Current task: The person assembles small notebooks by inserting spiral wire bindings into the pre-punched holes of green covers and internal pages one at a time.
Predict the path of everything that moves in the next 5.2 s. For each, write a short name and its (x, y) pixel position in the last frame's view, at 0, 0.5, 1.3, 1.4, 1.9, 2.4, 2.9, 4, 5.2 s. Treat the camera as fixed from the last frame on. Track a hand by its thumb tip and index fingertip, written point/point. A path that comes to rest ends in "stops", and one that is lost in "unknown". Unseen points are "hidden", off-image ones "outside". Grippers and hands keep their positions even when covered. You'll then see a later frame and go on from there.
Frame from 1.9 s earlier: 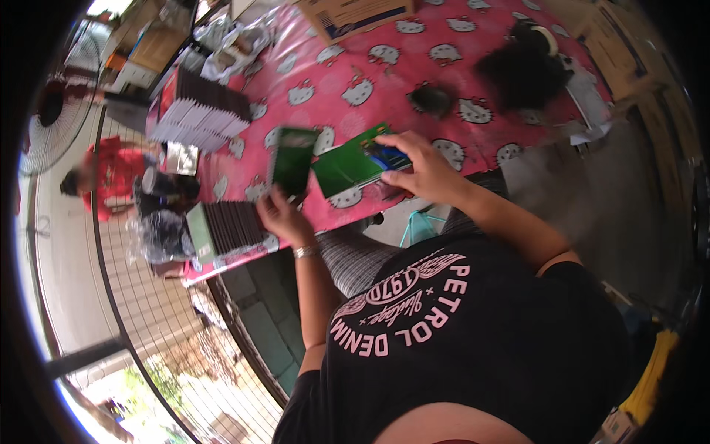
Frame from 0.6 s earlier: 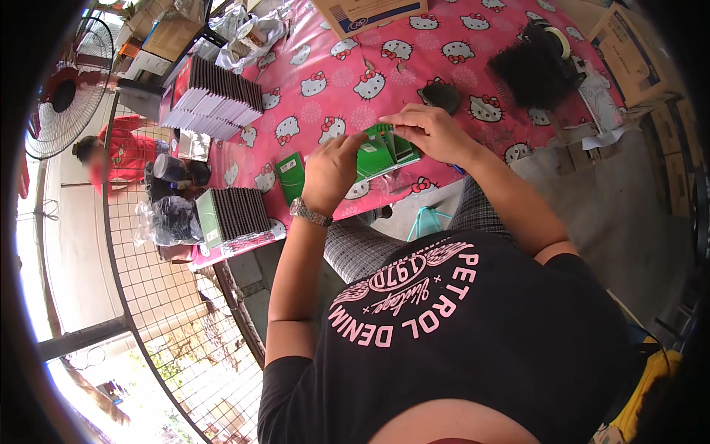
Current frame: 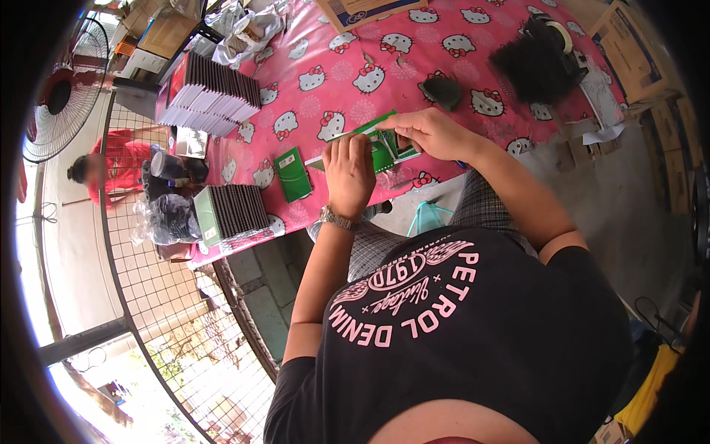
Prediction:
blue-handled pliers: (460, 164) (460, 164) (460, 164) (460, 164) (460, 164) (460, 164) (460, 164) hidden (373, 183)
dark gray-green pad: (442, 90) (442, 90) (442, 90) (443, 91) (442, 102) (392, 133) (372, 139) (341, 136) (432, 91)
small green notebook: (372, 148) (373, 147) (370, 146) (364, 145) (362, 146) (367, 154) (359, 158) (354, 158) (352, 140)
left hand: (367, 145)/(366, 138) (369, 150)/(366, 140) (388, 152)/(383, 140) (386, 152)/(380, 140) (384, 149)/(381, 144) (374, 160)/(361, 146) (373, 161)/(354, 144) (340, 154)/(329, 144) (330, 167)/(327, 159)
right hand: (399, 140)/(383, 133) (400, 135)/(376, 130) (432, 97)/(415, 74) (456, 103)/(435, 85) (445, 113)/(435, 90) (398, 146)/(374, 133) (389, 149)/(363, 150) (354, 146)/(344, 137) (373, 200)/(362, 170)

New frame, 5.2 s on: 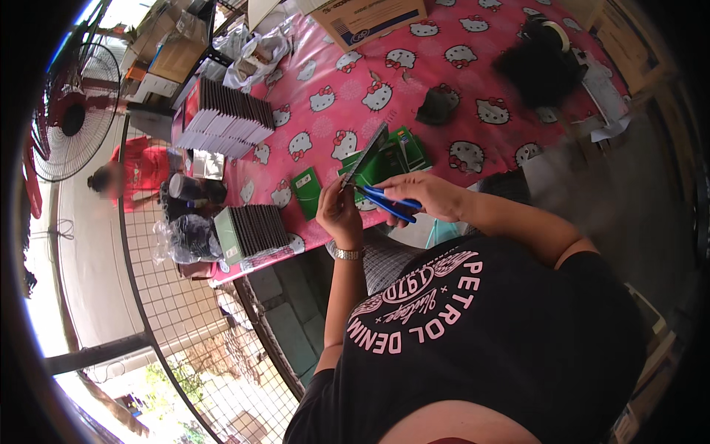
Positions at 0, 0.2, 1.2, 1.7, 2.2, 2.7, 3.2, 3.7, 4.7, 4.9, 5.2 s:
blue-handled pliers: (384, 200) (434, 153) (480, 134) (480, 134) (480, 134) (480, 134) (480, 134) (480, 134) (480, 134) (458, 151) (397, 174)
dark gray-green pad: (436, 107) (436, 107) (436, 107) (436, 107) (436, 107) (395, 119) (390, 141) (383, 133) (439, 106) (448, 98) (448, 98)
small green notebook: (364, 159) (316, 183) stops
small green notebook: (383, 166) (383, 166) (390, 157) (386, 162) (383, 158) (372, 162) (381, 162) (378, 163) (378, 157) (374, 148) (378, 144)
left hand: (344, 186)/(341, 178) (287, 192)/(287, 180) (370, 163)/(369, 151) (390, 153)/(372, 154) (380, 164)/(375, 151) (377, 167)/(366, 156) (369, 167)/(355, 155) (366, 167)/(356, 156) (358, 161)/(349, 155) (349, 164)/(347, 159) (354, 169)/(351, 162)
right hand: (387, 215)/(375, 187) (433, 172)/(433, 139) (421, 134)/(412, 127) (401, 149)/(388, 146) (393, 161)/(384, 144) (405, 132)/(387, 127) (404, 146)/(381, 146) (392, 149)/(376, 141) (436, 124)/(432, 91) (461, 173)/(464, 139) (397, 194)/(385, 161)

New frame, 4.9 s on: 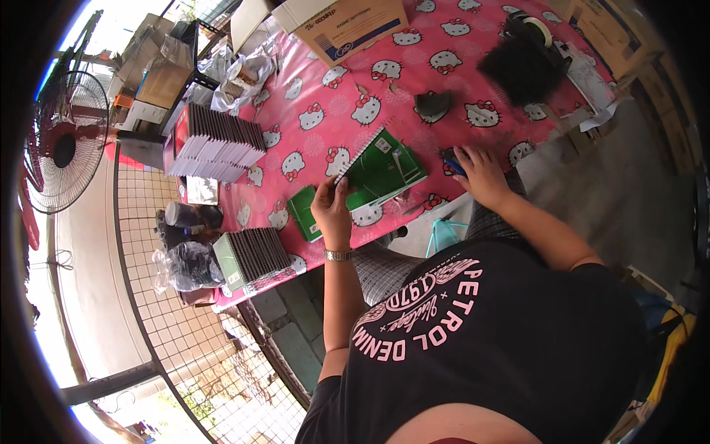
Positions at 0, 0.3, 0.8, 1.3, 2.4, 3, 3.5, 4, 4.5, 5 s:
blue-handled pliers: (453, 162) (397, 197) (430, 161) (477, 148) stops
dark gray-green pad: (433, 105) (433, 105) (433, 105) (433, 105) (433, 105) (433, 105) (432, 107) (398, 148) (382, 149) (361, 154)
small green notebook: (367, 164) (375, 159) (329, 175) (317, 202) stops
left hand: (343, 181)/(341, 176) (349, 185)/(345, 179) (313, 204)/(307, 199) (384, 197)/(376, 181) (373, 171)/(371, 158) (388, 169)/(382, 153) (383, 175)/(373, 161) (387, 175)/(370, 164) (360, 180)/(347, 170) (359, 175)/(347, 165)
right hand: (456, 179)/(456, 145) (395, 208)/(380, 175) (414, 185)/(410, 157) (500, 79)/(499, 77) (400, 155)/(387, 148) (397, 162)/(392, 146) (412, 116)/(423, 96) (408, 157)/(384, 153) (391, 156)/(370, 155) (371, 153)/(350, 155)

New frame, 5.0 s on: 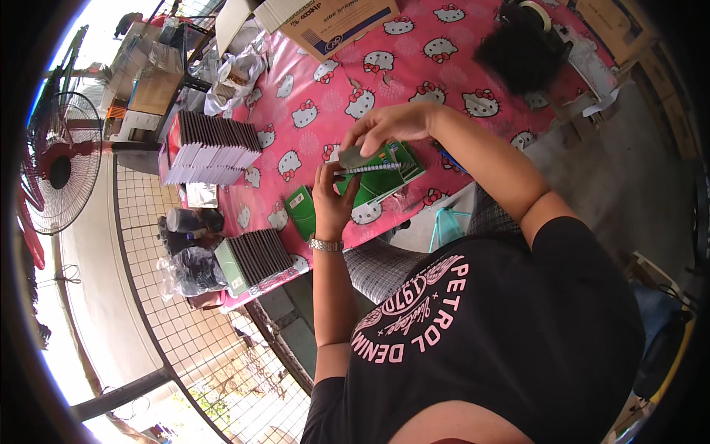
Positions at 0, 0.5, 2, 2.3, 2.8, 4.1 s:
blue-handled pliers: (449, 157) (449, 157) (392, 206) (466, 158) (477, 149) (477, 149)
dark gray-green pad: (355, 155) (364, 141) (428, 102) stops
small green notebook: (369, 178) (369, 176) (334, 165) (309, 216) (305, 212) (305, 212)
left hand: (356, 175)/(342, 166) (356, 175)/(342, 166) (325, 191)/(320, 183) (279, 199)/(275, 193) (384, 197)/(382, 183) (377, 195)/(374, 180)
right hand: (365, 154)/(344, 157) (370, 156)/(361, 146) (383, 204)/(371, 184) (453, 154)/(451, 131) (482, 66)/(482, 62) (402, 160)/(393, 151)

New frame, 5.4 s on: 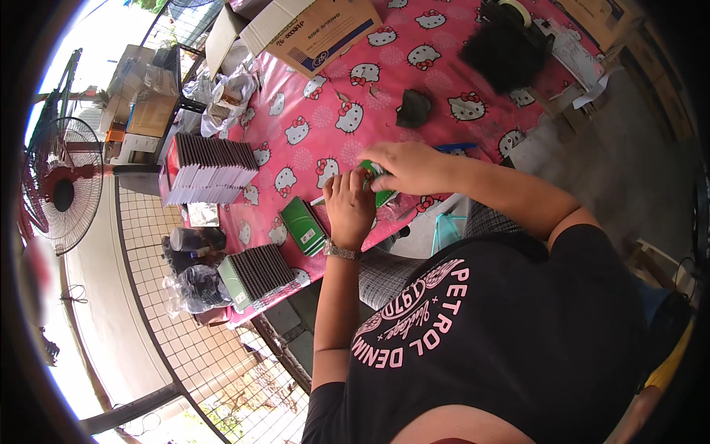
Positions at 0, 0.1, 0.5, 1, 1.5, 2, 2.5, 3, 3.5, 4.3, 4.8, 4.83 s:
blue-handled pliers: (453, 149) (453, 149) (453, 149) (453, 149) (453, 149) (453, 149) (453, 149) (365, 209) (350, 216) (441, 166) stops
dark gray-green pad: (414, 108) (414, 108) (373, 145) (367, 167) (354, 160) (347, 160) (410, 116) (416, 114) stops
small green notebook: (366, 184) (367, 185) (363, 189) (362, 191) (361, 188) (362, 187) (362, 177) (358, 174) (357, 173) (296, 226) stops
left hand: (369, 182)/(362, 167) (368, 183)/(362, 170) (363, 189)/(350, 177) (354, 188)/(343, 180) (350, 189)/(339, 179) (347, 188)/(334, 180) (337, 186)/(330, 179) (340, 192)/(336, 185) (337, 199)/(334, 188) (296, 245)/(286, 247) (372, 210)/(374, 200) (372, 209)/(374, 200)
right hand: (377, 174)/(365, 157) (374, 172)/(366, 157) (391, 155)/(374, 145) (384, 161)/(363, 162) (370, 172)/(355, 168) (357, 166)/(340, 169) (412, 132)/(401, 104) (391, 211)/(376, 180) (376, 222)/(357, 201) (445, 134)/(443, 114) (451, 86)/(450, 78) (451, 86)/(450, 78)

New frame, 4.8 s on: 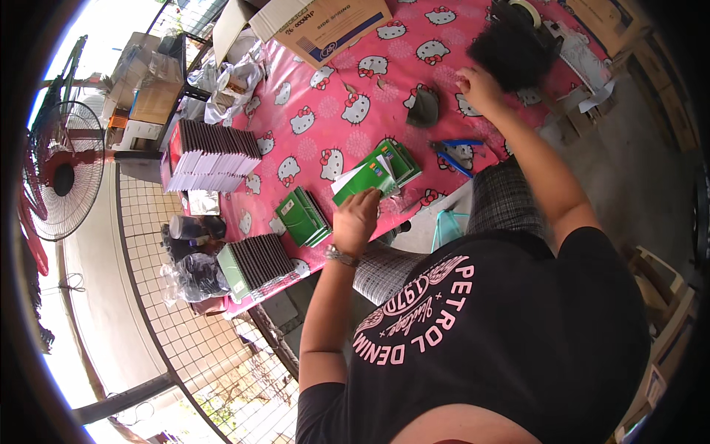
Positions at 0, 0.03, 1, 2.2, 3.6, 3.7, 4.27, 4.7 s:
dark gray-green pad: (423, 107) (423, 107) (423, 107) (423, 107) (364, 160) (356, 160) (354, 165) (423, 112)
left hand: (375, 202)/(378, 192) (375, 201)/(377, 192) (351, 182)/(352, 170) (376, 178)/(368, 164) (352, 184)/(342, 177) (353, 186)/(343, 177) (358, 186)/(342, 175) (345, 181)/(338, 175)
right hand: (458, 82)/(458, 74) (458, 81)/(458, 74) (406, 162)/(396, 152) (385, 174)/(373, 155) (377, 163)/(360, 162) (373, 165)/(358, 164) (367, 167)/(352, 166) (423, 128)/(420, 97)

